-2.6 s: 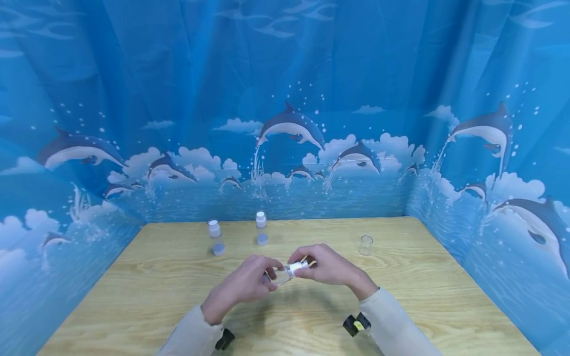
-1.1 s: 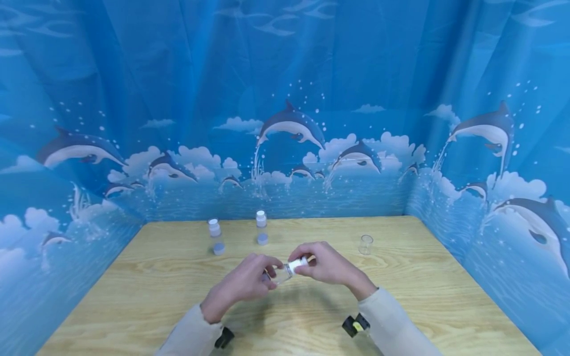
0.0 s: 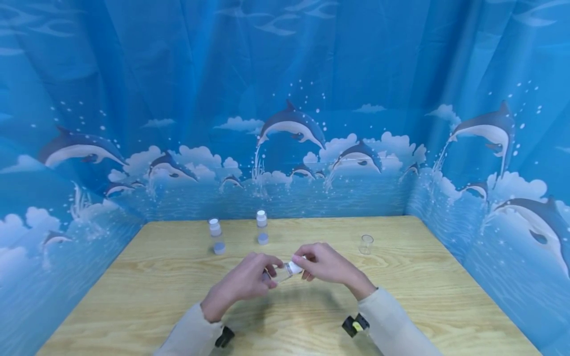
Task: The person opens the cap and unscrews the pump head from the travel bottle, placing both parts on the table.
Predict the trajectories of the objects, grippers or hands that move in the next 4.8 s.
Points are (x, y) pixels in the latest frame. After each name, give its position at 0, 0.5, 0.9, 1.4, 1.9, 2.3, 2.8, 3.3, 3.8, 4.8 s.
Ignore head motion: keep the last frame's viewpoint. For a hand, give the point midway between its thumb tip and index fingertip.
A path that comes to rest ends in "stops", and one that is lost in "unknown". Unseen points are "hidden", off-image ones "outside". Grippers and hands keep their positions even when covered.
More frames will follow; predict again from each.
white pump head: (297, 266) (297, 265) (297, 265) (300, 262) (315, 255) (331, 249) (356, 255) (372, 266) (375, 271) (373, 272)
right hand: (291, 262) (290, 268) (290, 269) (294, 267) (307, 260) (326, 253) (353, 258) (366, 265) stops

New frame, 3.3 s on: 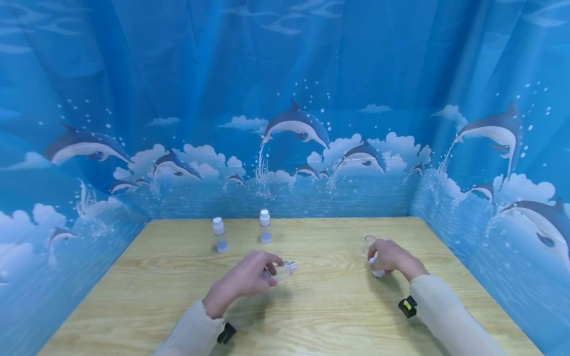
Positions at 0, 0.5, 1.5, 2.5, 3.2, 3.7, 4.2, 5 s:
clear travel bottle body: (281, 271) (280, 272) (281, 272) (280, 271) (253, 255) (202, 256) (185, 260) (186, 260)
left hand: (278, 278) (278, 278) (277, 278) (277, 278) (249, 264) (200, 258) (185, 262) (196, 236)
right hand: (370, 265) (373, 270) (370, 269) (372, 270) (374, 255) (361, 254) (354, 253) (352, 253)

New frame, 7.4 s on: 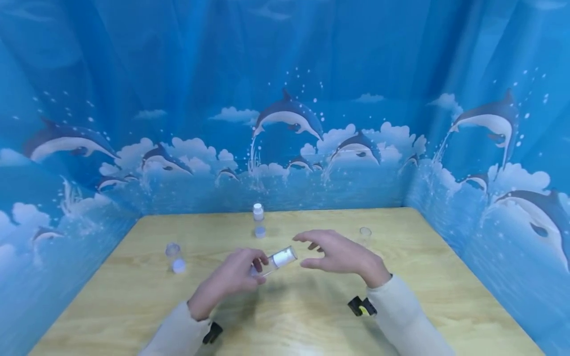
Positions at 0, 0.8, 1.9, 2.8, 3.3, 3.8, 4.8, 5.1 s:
clear travel bottle body: (263, 267) (274, 277) (274, 276) (264, 268) stops
white pump head: (283, 257) (293, 270) (295, 268) (284, 260) stops
clear plastic cap: (287, 256) (297, 269) (299, 268) (311, 243) (319, 241) (330, 241) (338, 239) (338, 239)
left hand: (265, 276) (275, 283) (277, 283) (266, 278) stops
right hand: (296, 252) (288, 274) (288, 271) (309, 242) (318, 240) (323, 244) (335, 237) (337, 239)

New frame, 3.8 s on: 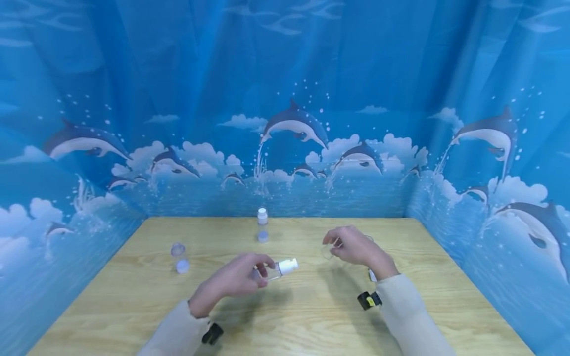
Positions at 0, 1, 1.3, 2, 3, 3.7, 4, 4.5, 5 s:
right hand: (326, 248) (338, 243) (339, 245) (336, 245) (334, 242) (305, 252) (297, 253) (292, 264) (291, 264)

